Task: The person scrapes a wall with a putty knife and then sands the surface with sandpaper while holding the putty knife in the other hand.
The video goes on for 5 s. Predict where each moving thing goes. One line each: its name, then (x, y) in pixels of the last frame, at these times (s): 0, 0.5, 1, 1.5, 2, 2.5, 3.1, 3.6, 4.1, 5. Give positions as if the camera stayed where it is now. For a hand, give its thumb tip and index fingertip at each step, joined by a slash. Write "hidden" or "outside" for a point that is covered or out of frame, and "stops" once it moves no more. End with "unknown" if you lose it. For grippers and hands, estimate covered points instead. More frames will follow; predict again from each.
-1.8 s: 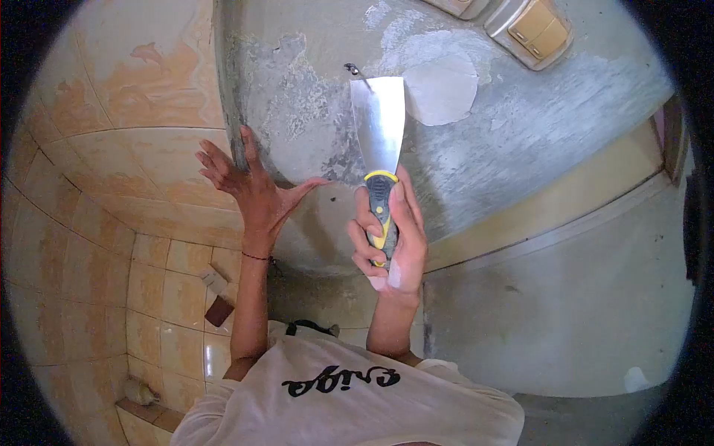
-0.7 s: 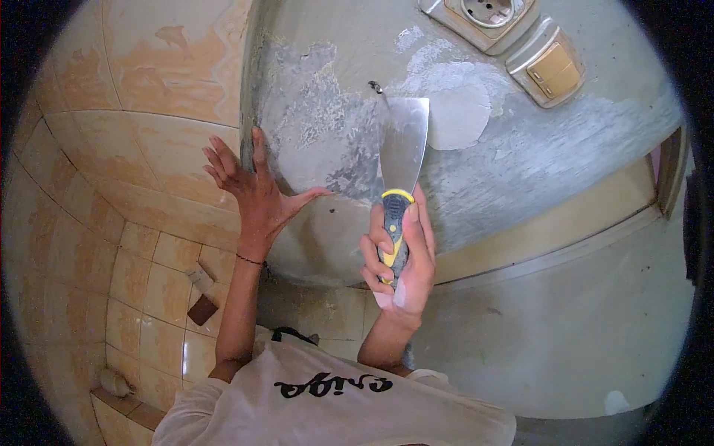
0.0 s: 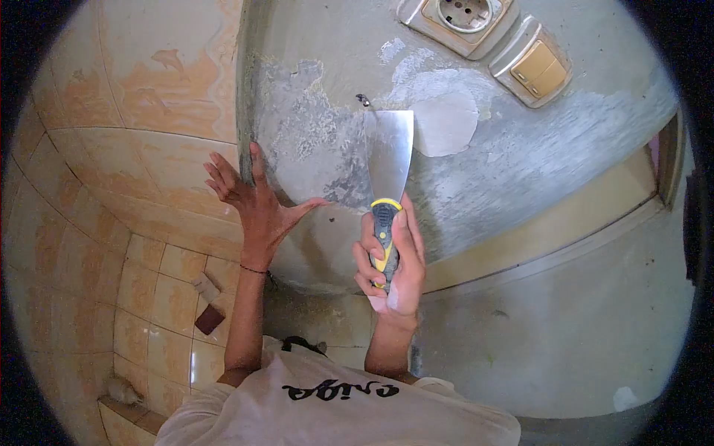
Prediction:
putty knife with gray and yellow handle: (386, 203) (382, 202) (383, 202) (383, 200) (377, 196) (384, 203) (383, 209) (375, 203) (392, 217) (376, 215)
left hand: (325, 201)/(253, 143) (327, 200)/(248, 150) (323, 199)/(246, 150) (323, 210)/(249, 160) unknown
right hand: (407, 212)/(388, 177) (401, 211)/(378, 179) (405, 210)/(380, 177) (404, 217)/(381, 187) (396, 207)/(372, 172) (402, 213)/(382, 182) (406, 221)/(380, 184) (396, 218)/(380, 183) (410, 228)/(391, 186) (396, 227)/(379, 190)

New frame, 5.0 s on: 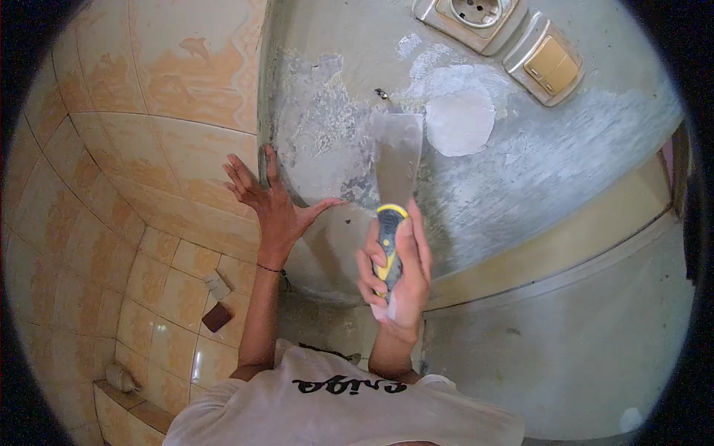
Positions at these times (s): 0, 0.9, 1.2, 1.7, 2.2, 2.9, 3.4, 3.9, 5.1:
putty knife with gray and yellow handle: (392, 210) (388, 197) (388, 187) (406, 209) (396, 199) (436, 208) (419, 195) (432, 214) (414, 198)
right hand: (411, 222)/(396, 186) (410, 207)/(390, 177) (406, 198)/(389, 167) (426, 223)/(412, 187) (420, 213)/(407, 176) (455, 220)/(438, 182) (438, 208)/(422, 172) (447, 228)/(431, 190) (436, 212)/(421, 179)

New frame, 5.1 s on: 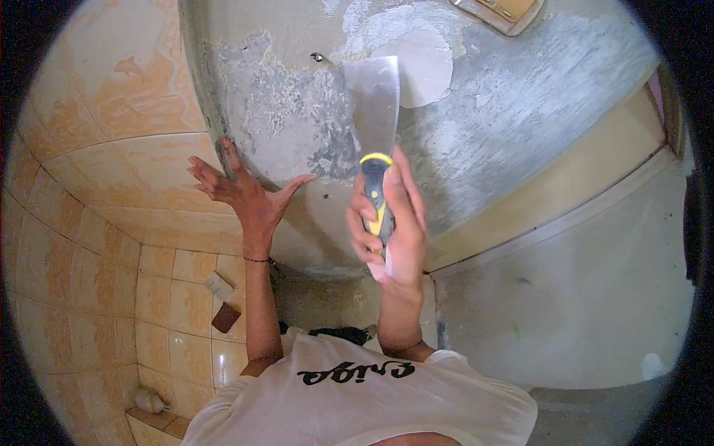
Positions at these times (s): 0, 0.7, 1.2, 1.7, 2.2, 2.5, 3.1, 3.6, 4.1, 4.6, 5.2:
putty knife with gray and yellow handle: (376, 159) (371, 155) (397, 180) (381, 157) (397, 179) (394, 179) (402, 167) (384, 158) (411, 183) (363, 216) (268, 263)
right hand: (401, 170)/(383, 137) (398, 165)/(373, 131) (418, 185)/(388, 146) (406, 162)/(381, 132) (423, 188)/(391, 145) (423, 189)/(392, 143) (426, 180)/(402, 140) (409, 170)/(393, 135) (400, 212)/(420, 162) (374, 227)/(350, 187) (276, 281)/(259, 247)

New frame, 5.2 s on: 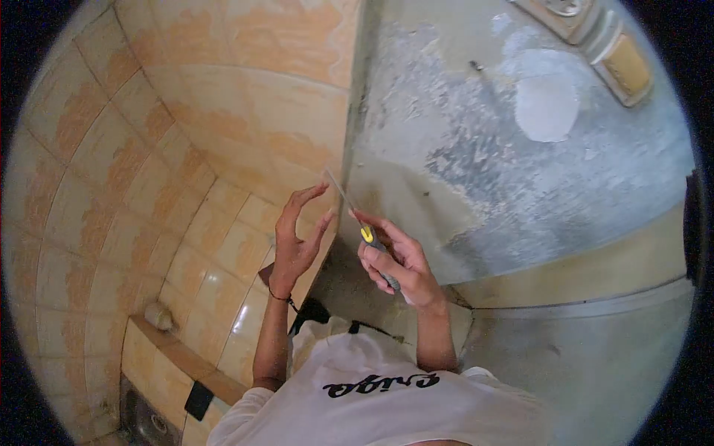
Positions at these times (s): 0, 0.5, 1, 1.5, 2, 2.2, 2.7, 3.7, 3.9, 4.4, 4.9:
putty knife with gray and yellow handle: (365, 231) (300, 260) (298, 265) (302, 256) (337, 228) (382, 214) (394, 233) (406, 249) (405, 261) (339, 205) (353, 197)
maroon sandpaper piece: (267, 274) (267, 274) (272, 267) (254, 258) (302, 226) (355, 230) (372, 260) (384, 262) (387, 263) (490, 150) (520, 174)
left hand: (330, 214)/(321, 184) (272, 275)/(268, 258) (279, 279)/(272, 259) (271, 262)/(256, 251) (338, 247)/(314, 210) (378, 253)/(364, 215) (375, 255)/(386, 250) (370, 284)/(378, 257) (371, 291)/(382, 264) (346, 240)/(348, 219) (354, 223)/(363, 211)
right hand: (369, 250)/(359, 214) (303, 270)/(294, 254) (300, 275)/(293, 262) (303, 260)/(299, 238) (349, 244)/(337, 230) (386, 242)/(380, 224) (395, 258)/(383, 247) (398, 273)/(389, 256) (408, 275)/(397, 261) (471, 155)/(487, 164) (503, 160)/(508, 170)

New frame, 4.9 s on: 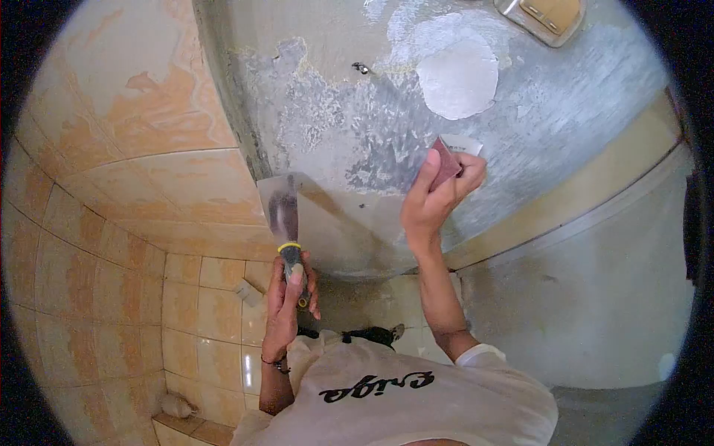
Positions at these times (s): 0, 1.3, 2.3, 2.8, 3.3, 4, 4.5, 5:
putty knife with gray and yellow handle: (289, 245) (287, 237) (290, 234) (278, 242) (267, 251) (281, 243) (274, 226) (307, 266)
maroon sandpaper piece: (450, 163) (456, 175) (398, 166) (413, 153) (389, 155) (395, 119) (406, 107) (378, 136)
left hand: (300, 273)/(304, 253) (305, 254)/(301, 244) (290, 248)/(306, 238) (282, 254)/(292, 244) (267, 265)/(284, 251) (282, 261)/(298, 249) (274, 244)/(292, 231) (319, 281)/(328, 264)
right hand: (427, 150)/(437, 155) (447, 156)/(454, 154) (363, 172)/(377, 182) (369, 158)/(381, 165) (359, 152)/(369, 157) (350, 125)/(365, 129) (360, 105)/(375, 113) (352, 160)/(364, 156)

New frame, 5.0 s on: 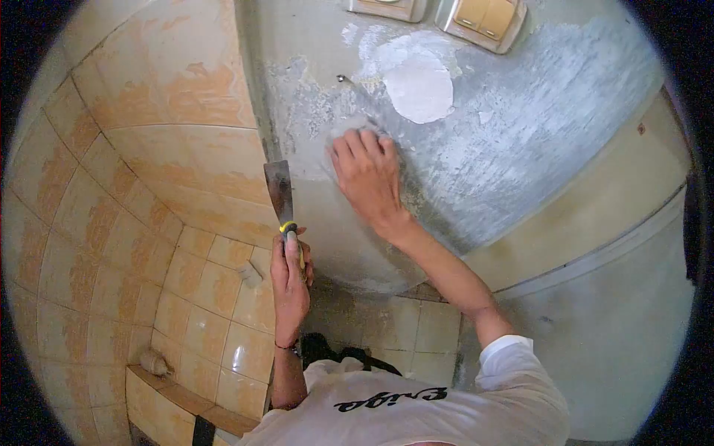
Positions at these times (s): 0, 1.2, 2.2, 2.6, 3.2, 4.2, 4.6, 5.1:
putty knife with gray and yellow handle: (288, 226) (253, 221) (249, 227) (253, 228) (255, 234) (260, 233) (261, 237) (257, 238)
maroon sandpaper piece: (359, 134) (284, 104) (291, 96) (286, 141) (280, 158) (296, 152) (303, 161) (327, 175)
left hand: (293, 238)/(306, 232) (249, 234)/(267, 233) (246, 238)/(262, 237) (249, 240)/(265, 241) (251, 243)/(267, 243) (258, 244)/(272, 243) stops
right hand: (336, 149)/(347, 148) (281, 122)/(283, 118) (281, 131)/(282, 128) (283, 161)/(282, 156) (287, 168)/(284, 163) (282, 152)/(293, 153) (282, 160)/(297, 173) (314, 170)/(323, 166)

